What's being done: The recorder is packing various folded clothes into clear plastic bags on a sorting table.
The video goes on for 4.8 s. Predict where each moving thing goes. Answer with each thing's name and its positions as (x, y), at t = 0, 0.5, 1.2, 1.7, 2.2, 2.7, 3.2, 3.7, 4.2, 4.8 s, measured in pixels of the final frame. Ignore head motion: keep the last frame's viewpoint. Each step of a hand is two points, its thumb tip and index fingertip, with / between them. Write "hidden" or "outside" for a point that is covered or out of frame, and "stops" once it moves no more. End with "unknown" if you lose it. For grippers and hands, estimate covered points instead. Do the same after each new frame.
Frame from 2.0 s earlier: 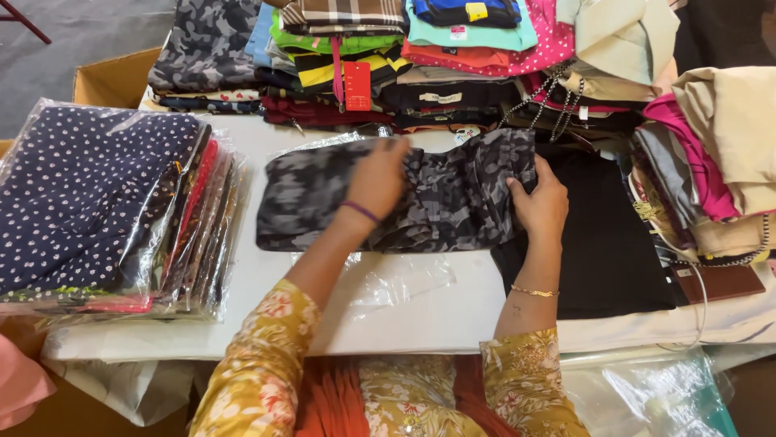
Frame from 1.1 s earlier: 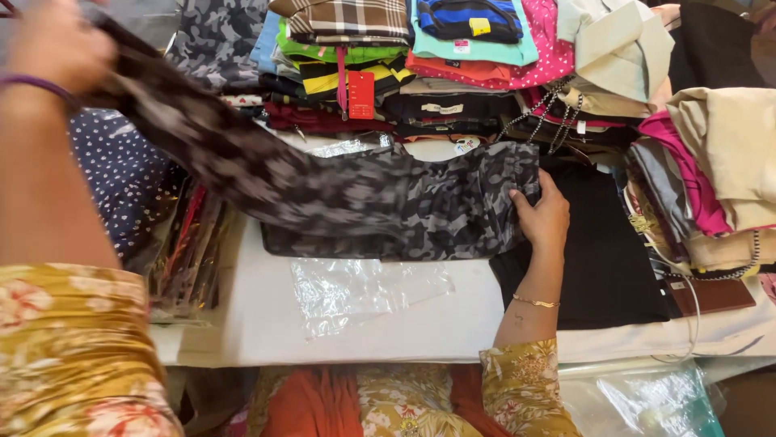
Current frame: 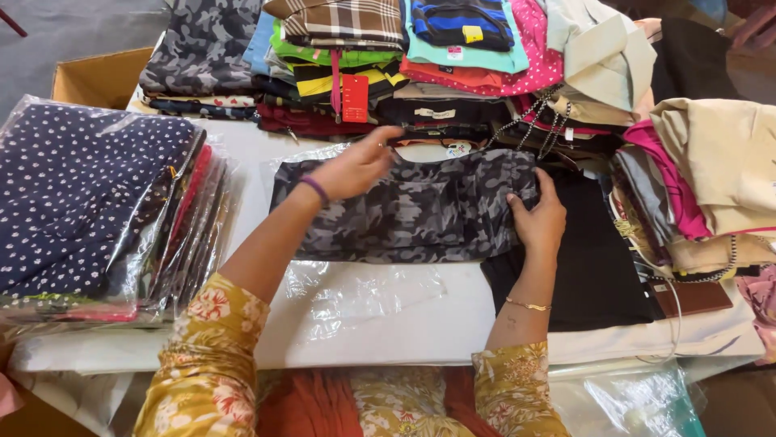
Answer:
grey camouflage pants: (406, 209) (401, 212) (400, 212) (370, 208) (387, 213) (396, 205) (357, 196) (349, 211) (355, 237) (383, 216)
left hand: (388, 161)/(396, 137) (296, 197)/(289, 183) (293, 206)/(279, 208) (286, 107)/(272, 101) (349, 186)/(339, 184) (348, 228)/(332, 224) (293, 182)/(286, 164) (344, 256)/(310, 225) (330, 253)/(304, 225) (404, 280)/(405, 257)
right hand: (510, 195)/(541, 167) (427, 215)/(437, 185) (441, 207)/(449, 183) (472, 178)/(467, 173) (444, 197)/(452, 181) (441, 198)/(449, 180) (420, 199)/(431, 182) (407, 213)/(419, 205) (379, 230)/(392, 166) (384, 221)/(393, 210)

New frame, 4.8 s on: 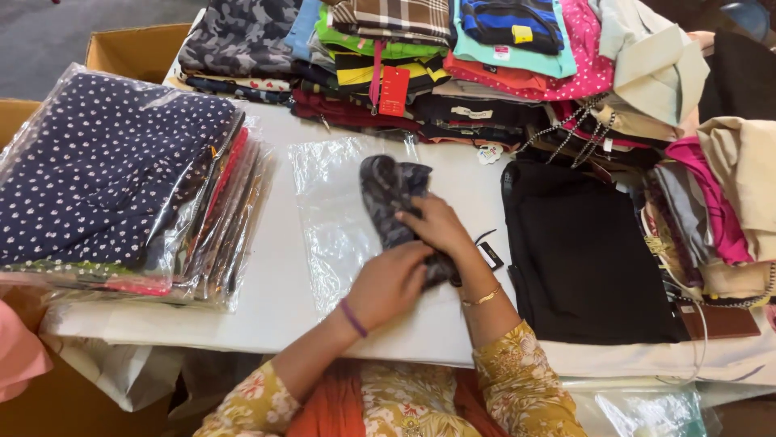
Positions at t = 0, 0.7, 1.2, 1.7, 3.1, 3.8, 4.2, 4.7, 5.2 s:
grey camouflage pants: (400, 212) (433, 260) (422, 335) (429, 311) (399, 261) (376, 255) (377, 250) stops
clear plastic bag: (349, 225) (351, 222) (365, 222) (364, 234) (390, 259) (379, 254) (380, 253) (379, 250) (374, 248)
left hand: (421, 279)/(423, 256) (374, 266)/(375, 258) (381, 267)/(377, 264) (410, 270)/(410, 264) (329, 188)/(319, 187) (326, 180)/(318, 190) (331, 186)/(317, 194) (335, 188)/(318, 195) (341, 190)/(319, 191)
right hand: (401, 217)/(410, 207) (445, 281)/(445, 269) (437, 360)/(445, 340) (448, 328)/(442, 317) (384, 282)/(381, 236) (355, 248)/(351, 215) (353, 232)/(370, 185) (337, 274)/(316, 248) (399, 286)/(395, 245)

